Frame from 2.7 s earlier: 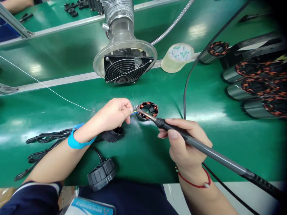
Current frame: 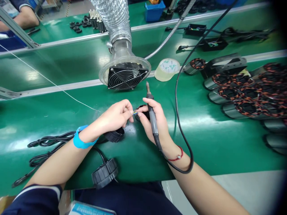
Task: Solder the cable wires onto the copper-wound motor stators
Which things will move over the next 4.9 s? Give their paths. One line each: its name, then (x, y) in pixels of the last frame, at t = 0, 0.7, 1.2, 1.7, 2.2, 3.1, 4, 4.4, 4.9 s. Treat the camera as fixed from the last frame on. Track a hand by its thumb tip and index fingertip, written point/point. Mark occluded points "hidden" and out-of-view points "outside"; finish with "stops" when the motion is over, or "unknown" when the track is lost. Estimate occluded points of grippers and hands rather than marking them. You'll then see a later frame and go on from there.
soldering iron: (152, 116) (161, 115) (161, 116) (153, 114) (147, 114) (183, 149) (183, 149) (183, 149) (186, 150)
thin solder wire: (53, 83) (55, 76) (61, 72) (61, 72) (63, 76) (74, 79) (75, 81) stops
left hand: (133, 113)/(131, 114) (140, 109)/(136, 119) (137, 116)/(134, 118) (130, 115)/(129, 117) (130, 115)/(129, 117) (130, 113)/(129, 117) stops
right hand: (139, 114)/(143, 100) (141, 113)/(151, 96) (140, 115)/(148, 99) (141, 113)/(141, 99) (139, 112)/(137, 100) (155, 135)/(161, 128) (155, 135)/(162, 127) (155, 135)/(161, 128) (159, 136)/(165, 128)

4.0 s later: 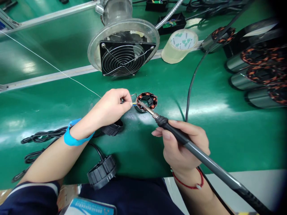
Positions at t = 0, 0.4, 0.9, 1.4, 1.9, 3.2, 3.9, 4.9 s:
soldering iron: (196, 152) (197, 152) (201, 154) (182, 152) (189, 154) (202, 144) (164, 117) (158, 113)
thin solder wire: (53, 66) (54, 67) (56, 68) (53, 68) (48, 66) (51, 66) (48, 65) (36, 56)
right hand: (159, 131)/(169, 123) (159, 131)/(168, 123) (164, 132)/(172, 124) (148, 130)/(150, 126) (153, 134)/(157, 128) (163, 122)/(170, 102) (145, 113)/(150, 92) (141, 107)/(147, 88)

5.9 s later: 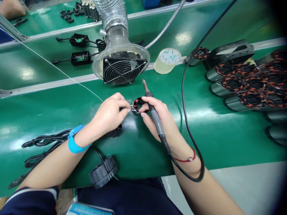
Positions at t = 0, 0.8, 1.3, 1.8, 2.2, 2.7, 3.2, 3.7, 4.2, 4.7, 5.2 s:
soldering iron: (156, 118) (182, 151) (180, 150) (181, 150) (180, 145) (159, 113) (151, 111) (142, 114) (153, 112) (152, 115) (146, 116)
copper-wound stator: (140, 106) (139, 104) (139, 104) (139, 104) (139, 104) (138, 104) (138, 105) (135, 109) stops
black end cap with cable: (113, 130) (113, 129) (113, 129) (113, 129) (113, 128) (112, 128) (111, 128) (106, 120) (106, 117) (105, 120) (104, 122)
thin solder wire: (56, 67) (60, 74) (62, 76) (63, 77) (61, 77) (55, 75) (46, 72) (27, 74) (30, 75) (39, 67) (27, 69)
left hand: (126, 109)/(129, 114) (125, 109)/(128, 114) (125, 109)/(127, 113) (125, 108)/(127, 114) (126, 108)/(127, 113) (126, 107)/(127, 112) (123, 108)/(124, 106) (118, 103)/(115, 108) (127, 105)/(125, 108) (126, 110)/(120, 111) (129, 111)/(119, 113)
right hand: (142, 113)/(139, 100) (154, 135)/(159, 127) (151, 135)/(157, 127) (151, 135)/(157, 127) (153, 130)/(156, 120) (140, 108)/(141, 93) (139, 113)/(140, 96) (135, 116)/(133, 103) (142, 113)/(141, 98) (141, 114)/(140, 99) (135, 117)/(133, 100)

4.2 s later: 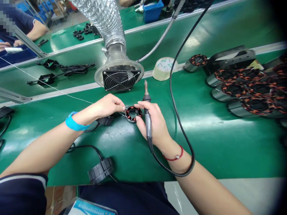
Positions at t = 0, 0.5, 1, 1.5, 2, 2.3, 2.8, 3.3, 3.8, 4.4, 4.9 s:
soldering iron: (148, 117) (147, 119) (142, 120) (145, 117) (146, 119) (140, 124) (200, 137) (264, 105) (137, 135) (133, 127) (132, 130)
copper-wound stator: (133, 114) (134, 115) (133, 115) (135, 116) (87, 90) stops
copper-wound stator: hidden hidden hidden hidden hidden hidden hidden (246, 106) (126, 124) (122, 126) (122, 127)
black end cap with cable: (106, 119) (104, 123) (104, 124) (103, 129) (76, 102) stops
thin solder wire: (49, 86) (55, 80) (47, 83) (42, 86) (11, 84) (15, 74) (57, 91) (62, 98) (33, 88) (34, 83) (39, 85)
left hand: (125, 109)/(124, 113) (124, 114)/(119, 115) (127, 116)/(118, 117) (123, 119)/(120, 124) (64, 84)/(68, 91) (103, 122)/(105, 110) (115, 123)/(119, 126) (114, 119)/(113, 121) (124, 132)/(118, 132) (116, 122)/(118, 128) (116, 118)/(114, 124)
right hand: (138, 117)/(136, 104) (138, 118)/(135, 105) (133, 120)/(130, 106) (134, 112)/(137, 102) (137, 115)/(135, 106) (126, 123)/(125, 110) (177, 124)/(179, 113) (237, 103)/(250, 97) (131, 131)/(124, 127) (123, 133)/(122, 119) (124, 135)/(120, 121)

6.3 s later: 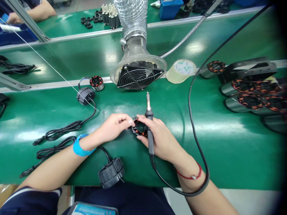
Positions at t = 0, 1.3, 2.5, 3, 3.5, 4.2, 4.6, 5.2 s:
soldering iron: (150, 133) (164, 143) (173, 149) (176, 147) (177, 151) (172, 153) (201, 155) (201, 158)
copper-wound stator: (140, 126) (153, 122) stops
black end cap with cable: (111, 173) (112, 147) (120, 150) (119, 146) (120, 149) (116, 133) (108, 124) (109, 120)
thin solder wire: (54, 70) (46, 81) (52, 82) (66, 63) (59, 71) (65, 62) (66, 65) (79, 75)
left hand: (132, 122)/(130, 128) (117, 132)/(118, 136) (147, 130)/(140, 130) (143, 137)/(139, 139) (148, 140)/(141, 144) (141, 139)/(140, 141) (135, 121)/(135, 126) (133, 118)/(136, 123)
right hand: (140, 134)/(136, 119) (148, 137)/(148, 124) (148, 138)/(162, 123) (151, 136)/(165, 123) (151, 141)/(167, 130) (151, 136)/(164, 126) (174, 134)/(177, 119) (171, 141)/(171, 133)

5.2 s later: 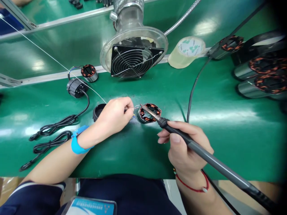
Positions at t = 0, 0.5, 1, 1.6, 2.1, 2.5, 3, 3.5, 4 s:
soldering iron: (202, 152) (196, 150) (195, 150) (193, 145) (160, 120) (160, 119) (166, 121) (172, 123) (212, 170)
thin solder wire: (56, 61) (60, 64) (62, 67) (60, 65) (51, 60) (46, 57) (47, 46) (56, 51) (67, 64)
left hand: (128, 109)/(131, 115) (128, 108)/(131, 114) (129, 108)/(131, 113) (128, 108)/(131, 113) (129, 107)/(131, 111) (128, 107)/(130, 110) (136, 111)/(135, 118) (132, 113)/(134, 119) (133, 115)/(134, 122)
right hand: (168, 133)/(169, 124) (165, 134)/(165, 124) (167, 134)/(167, 124) (165, 128)/(169, 115) (144, 114)/(149, 94) (142, 114)/(150, 97) (142, 113)/(154, 95) (150, 113)/(160, 96) (174, 144)/(182, 138)

